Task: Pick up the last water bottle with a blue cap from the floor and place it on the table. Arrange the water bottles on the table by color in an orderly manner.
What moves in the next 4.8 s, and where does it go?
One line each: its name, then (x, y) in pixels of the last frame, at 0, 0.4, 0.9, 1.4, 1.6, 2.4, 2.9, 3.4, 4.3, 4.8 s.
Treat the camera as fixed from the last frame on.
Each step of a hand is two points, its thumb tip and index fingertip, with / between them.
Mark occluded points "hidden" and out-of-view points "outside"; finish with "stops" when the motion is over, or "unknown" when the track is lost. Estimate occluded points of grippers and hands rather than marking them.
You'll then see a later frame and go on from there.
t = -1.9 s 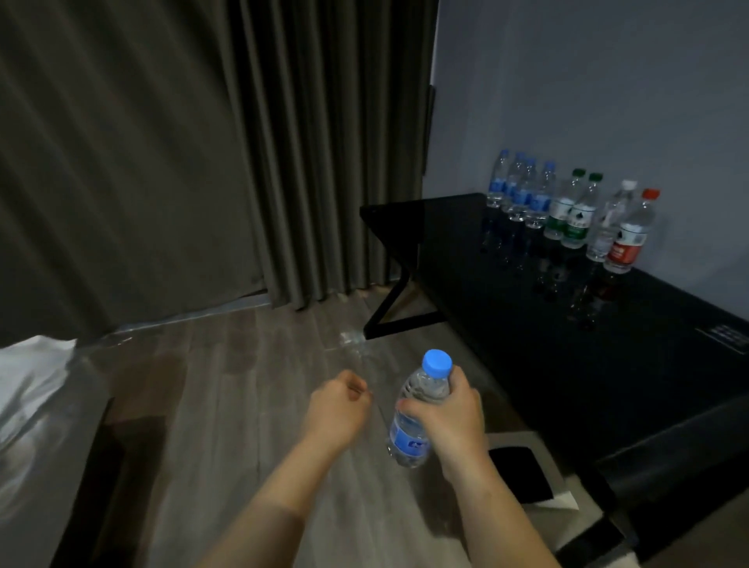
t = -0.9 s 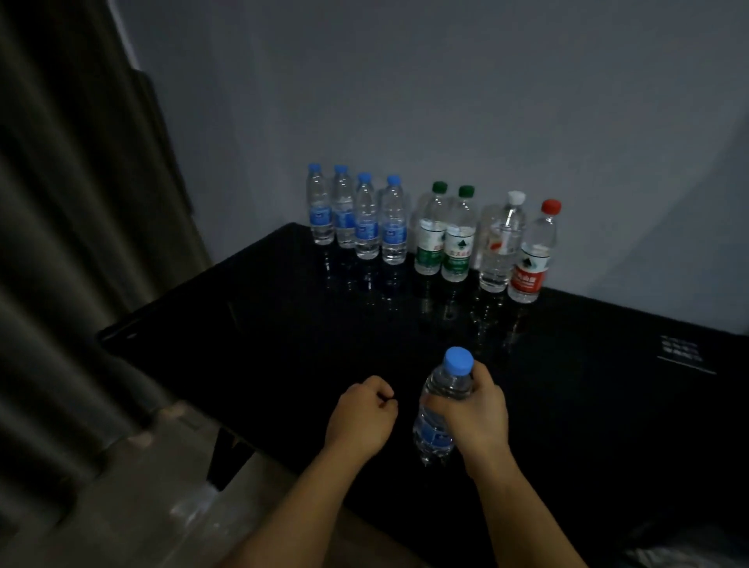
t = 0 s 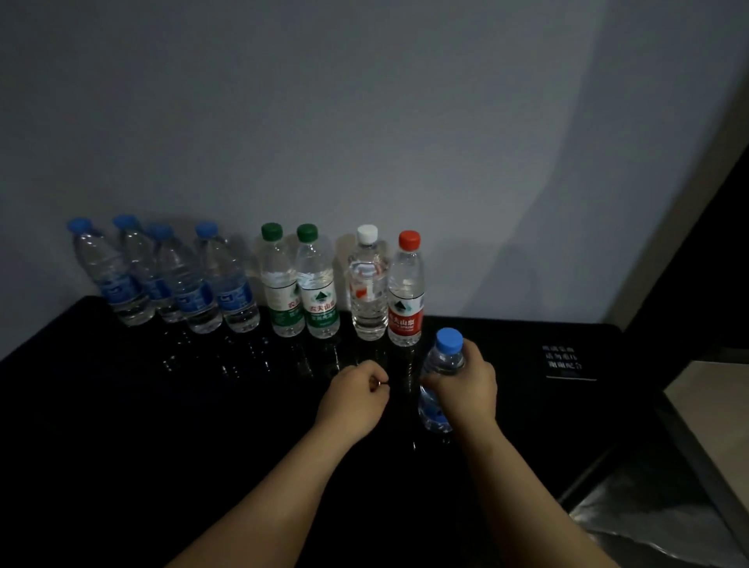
small blue-capped water bottle: (441, 382) (449, 339) (449, 325) stops
tall blue-capped water bottle: (111, 274) (111, 274) (111, 274) (111, 274) (111, 274) (111, 274) (111, 274) (111, 274) (88, 268) (29, 273)
tall blue-capped water bottle: (150, 269) (150, 269) (150, 269) (150, 269) (150, 269) (150, 269) (150, 269) (150, 269) (143, 268) (126, 275)
left hand: (385, 382)/(387, 377) (391, 342)/(393, 336) (396, 347)/(397, 344) (391, 357)/(395, 360) (372, 362)/(375, 360) outside/(17, 447) outside (13, 291)/(14, 240) (112, 241)/(122, 234) (72, 253)/(94, 256)
right hand: (418, 380)/(446, 341) (430, 330)/(451, 306) (430, 318)/(449, 294) (429, 342)/(459, 311) (430, 356)/(449, 335) (25, 482)/(59, 444) outside/(9, 387) (54, 306)/(76, 296) (116, 223)/(131, 215) (97, 238)/(116, 224)

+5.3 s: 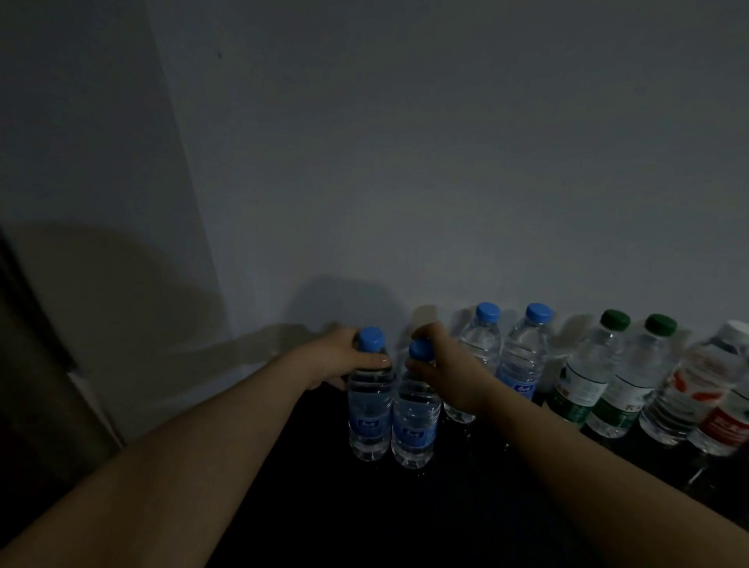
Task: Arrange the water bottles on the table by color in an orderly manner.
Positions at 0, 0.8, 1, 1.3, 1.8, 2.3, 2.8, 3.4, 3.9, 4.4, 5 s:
tall blue-capped water bottle: (370, 396) (391, 399) stops
tall blue-capped water bottle: (475, 357) (475, 357) (471, 367) (471, 366) (473, 380) (470, 408) (469, 416) (478, 425) stops
tall blue-capped water bottle: (523, 360) (523, 360) (523, 360) (523, 360) (523, 360) (523, 360) (523, 360) (519, 374) (514, 373) (520, 380) (514, 388)
left hand: (392, 361)/(387, 347) (402, 340)/(385, 292) (450, 339)/(448, 320) (444, 340)/(435, 343) (438, 346)/(429, 340) (432, 347)/(425, 320) (436, 349)/(435, 320) (494, 348)/(486, 359) (492, 342)/(485, 353) (493, 344)/(487, 341) (491, 348)/(476, 348)
right hand: (406, 357)/(411, 334) (429, 335)/(430, 316) (478, 309)/(475, 295) (472, 321)/(477, 296) (477, 350)/(486, 334) (466, 366)/(474, 347) (463, 367)/(471, 347) (544, 323)/(528, 308) (522, 331)/(520, 309) (525, 349)/(536, 333) (514, 370)/(517, 344)

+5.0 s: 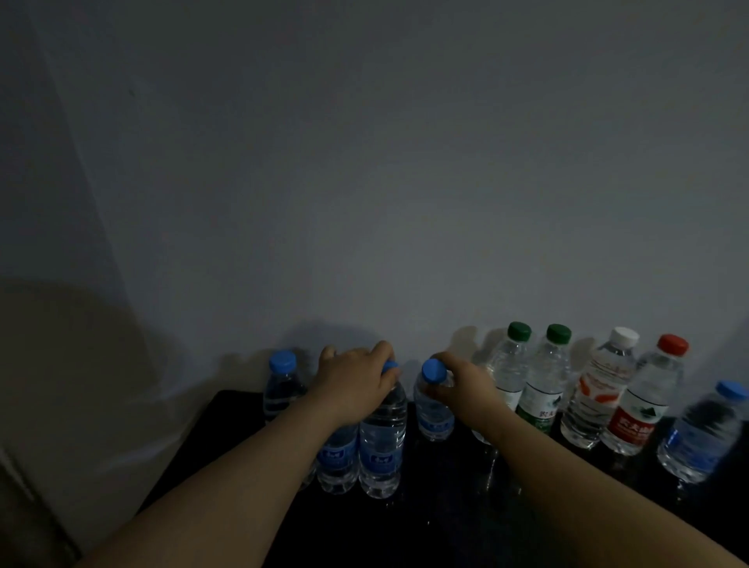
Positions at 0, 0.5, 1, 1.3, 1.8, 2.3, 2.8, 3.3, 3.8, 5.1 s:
tall blue-capped water bottle: (434, 402) (438, 411) (435, 432) (429, 436) (430, 438) (432, 445) stops
green-capped water bottle: (504, 377) (504, 377) (504, 377) (504, 377) (504, 377) (504, 377) (504, 377) (504, 377) (503, 393) (488, 438)
left hand: (395, 363)/(385, 364) (395, 361)/(384, 363) (395, 362)/(385, 364) (395, 364)/(386, 365) (392, 362)/(387, 364) (408, 362)/(418, 346) (445, 358)/(446, 363) (445, 360)/(443, 366) (444, 361)/(444, 368) (444, 376)/(441, 370)
right hand: (421, 382)/(427, 358) (427, 385)/(435, 366) (431, 379)/(443, 367) (421, 387)/(430, 367) (423, 391)/(432, 367) (458, 401)/(462, 388) (516, 390)/(509, 390) (499, 333)/(506, 302) (492, 359)/(502, 339) (476, 395)/(479, 372)

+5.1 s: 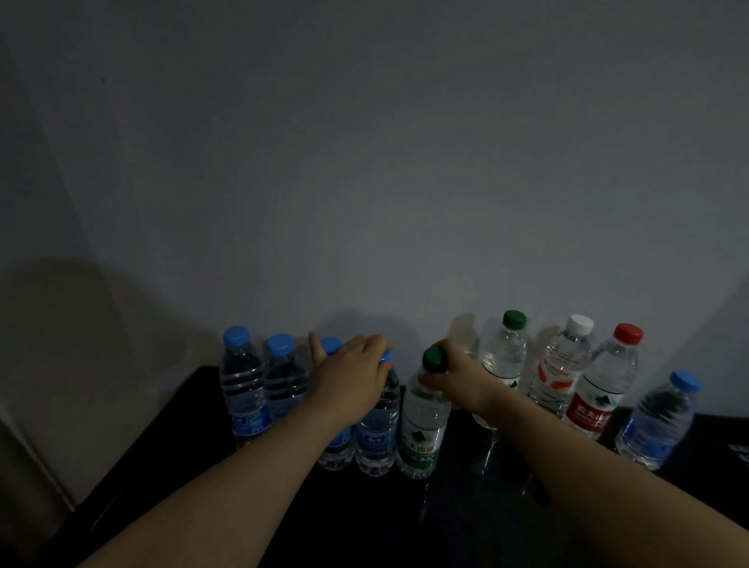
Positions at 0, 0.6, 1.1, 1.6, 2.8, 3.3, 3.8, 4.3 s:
green-capped water bottle: (501, 363) (501, 363) (501, 363) (501, 363) (501, 379) (498, 389) (479, 416) (472, 424)
left hand: (385, 354)/(386, 349) (385, 355)/(387, 346) (377, 361)/(389, 337) (376, 358)/(389, 337) (440, 349)/(442, 336) (435, 347)/(444, 340) (432, 347)/(442, 339) (433, 353)/(442, 342)
right hand: (418, 374)/(426, 353) (424, 383)/(425, 365) (411, 362)/(424, 344) (415, 366)/(422, 346) (506, 348)/(492, 322) (493, 370)/(499, 345) (476, 373)/(485, 347) (469, 377)/(476, 347)

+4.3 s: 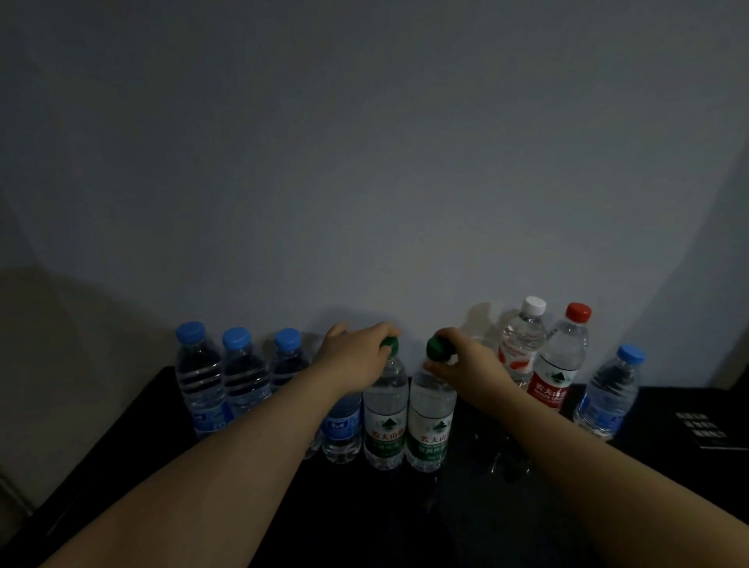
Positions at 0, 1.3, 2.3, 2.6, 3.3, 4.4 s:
white-capped water bottle: (520, 348) (520, 348) (522, 359) (523, 365) (509, 389) (500, 405)
left hand: (387, 339)/(399, 328) (433, 379)/(454, 346) (448, 338)/(446, 330) (446, 339)/(444, 332) (436, 344)/(441, 324) (433, 347)/(442, 328)
right hand: (424, 361)/(432, 332) (496, 406)/(497, 405) (528, 317)/(515, 301) (522, 336)/(511, 315) (501, 358)/(488, 328) (487, 354)/(493, 333)

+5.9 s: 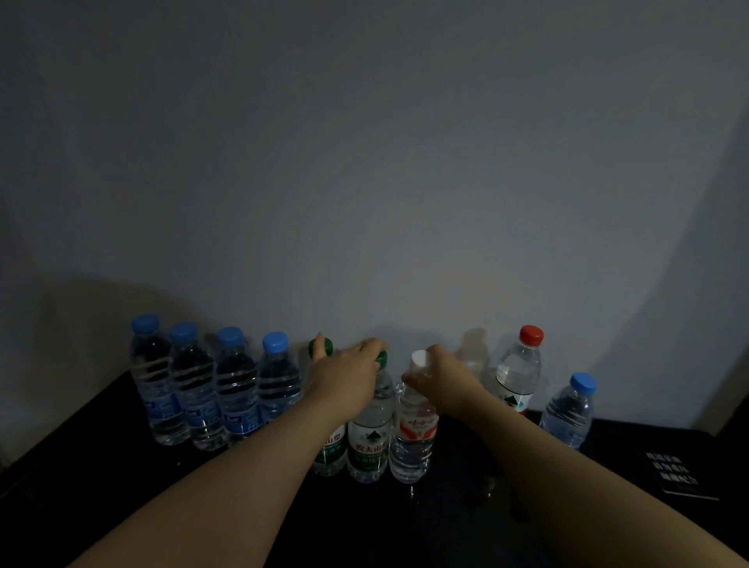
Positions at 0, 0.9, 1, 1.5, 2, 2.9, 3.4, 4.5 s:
red-capped water bottle: (517, 376) (517, 376) (517, 376) (517, 376) (517, 376) (512, 392) (468, 429) (465, 429)
left hand: (366, 356)/(382, 343) (362, 360)/(387, 337) (364, 360)/(386, 338) (382, 358)/(399, 328) (436, 361)/(437, 346) (435, 359)/(437, 345) (429, 363)/(428, 351) (452, 361)/(449, 345)
right hand: (402, 373)/(421, 360) (403, 369)/(424, 363) (403, 370)/(424, 363) (416, 376)/(427, 361) (494, 362)/(488, 343) (514, 359)/(517, 343) (460, 380)/(464, 354) (480, 362)/(479, 348)

